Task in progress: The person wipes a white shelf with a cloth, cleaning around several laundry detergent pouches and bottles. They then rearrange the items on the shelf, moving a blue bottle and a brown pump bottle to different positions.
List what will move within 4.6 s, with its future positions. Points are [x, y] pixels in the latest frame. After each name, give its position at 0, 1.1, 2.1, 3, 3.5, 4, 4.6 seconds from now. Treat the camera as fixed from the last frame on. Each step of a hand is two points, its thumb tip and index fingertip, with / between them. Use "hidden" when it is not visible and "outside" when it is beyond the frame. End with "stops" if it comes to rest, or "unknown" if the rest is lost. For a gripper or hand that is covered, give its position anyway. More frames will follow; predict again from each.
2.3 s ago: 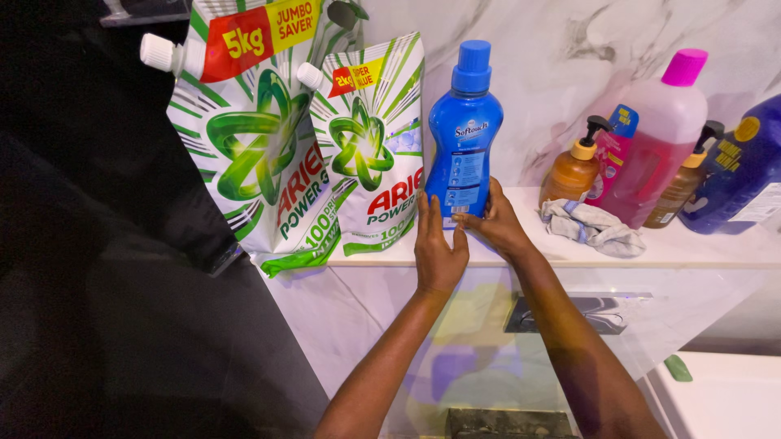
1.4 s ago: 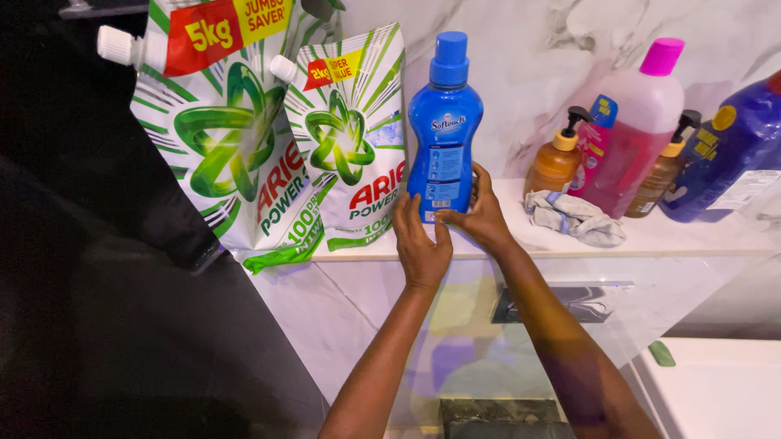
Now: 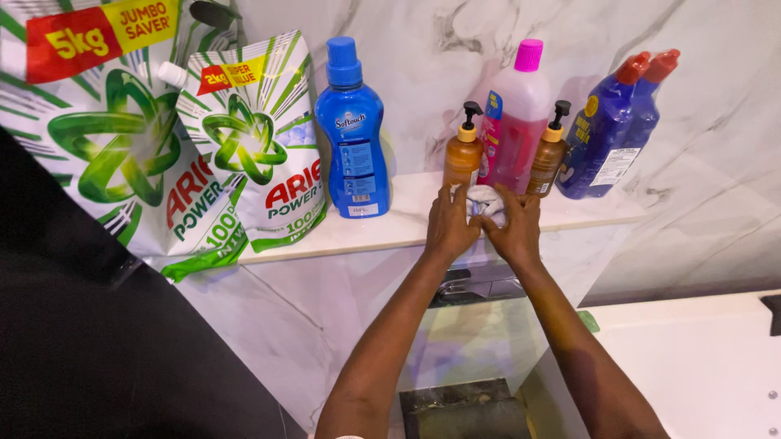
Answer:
crumpled grey-white cloth: [484, 204] [566, 204] stops
amber pump bottle: [463, 156] [463, 156] [464, 156] [428, 167] [424, 167] [420, 163] [444, 156]
left hand: [478, 219]/[465, 181] [556, 236]/[562, 202] [479, 176]/[448, 142] [442, 184]/[417, 151] [438, 191]/[397, 159] [449, 193]/[401, 159] [460, 174]/[422, 143]
right hand: [478, 221]/[498, 187] [586, 220]/[581, 196] [460, 196]/[481, 166] [424, 202]/[444, 166] [429, 200]/[448, 168] [453, 199]/[475, 172] [440, 191]/[458, 157]

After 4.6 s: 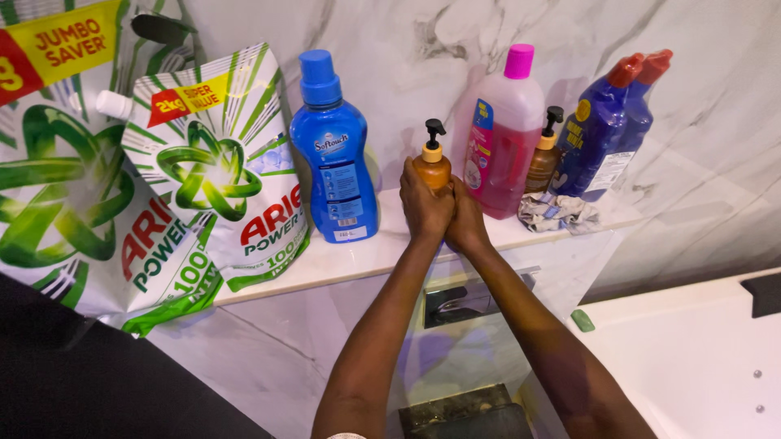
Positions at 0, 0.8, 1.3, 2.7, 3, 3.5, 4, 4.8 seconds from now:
amber pump bottle: [432, 171] [451, 173] stops
twin pack of dark blue bottles with red caps: [607, 132] [607, 132] [615, 121] [677, 116] [675, 111] [538, 136] [436, 157] [419, 158]
left hand: [450, 188]/[407, 158] [590, 201]/[569, 146] [643, 140]/[591, 83] [705, 155]/[623, 84] [705, 156]/[613, 80] [571, 176]/[478, 97] [463, 192]/[390, 134] [444, 186]/[372, 130]
right hand: [430, 208]/[447, 171] [589, 165]/[648, 139] [584, 179]/[639, 142] [628, 173]/[697, 141] [618, 183]/[694, 144] [498, 216]/[557, 171] [414, 227]/[468, 175] [397, 220]/[461, 159]

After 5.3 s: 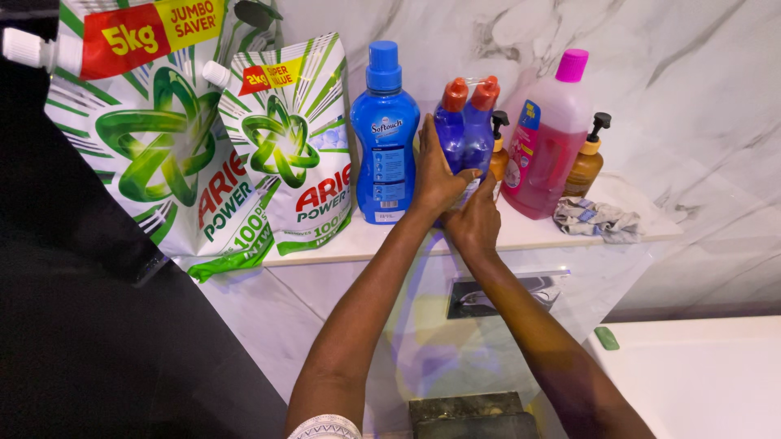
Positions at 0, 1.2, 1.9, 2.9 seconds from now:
amber pump bottle: [498, 159] [501, 165] [504, 165] [615, 153]
left hand: [481, 175]/[425, 115] [542, 173]/[517, 121] [543, 142]/[495, 108] [635, 148]/[621, 89]
right hand: [437, 204]/[489, 168] [508, 193]/[523, 168] [492, 192]/[511, 172] [573, 195]/[590, 183]

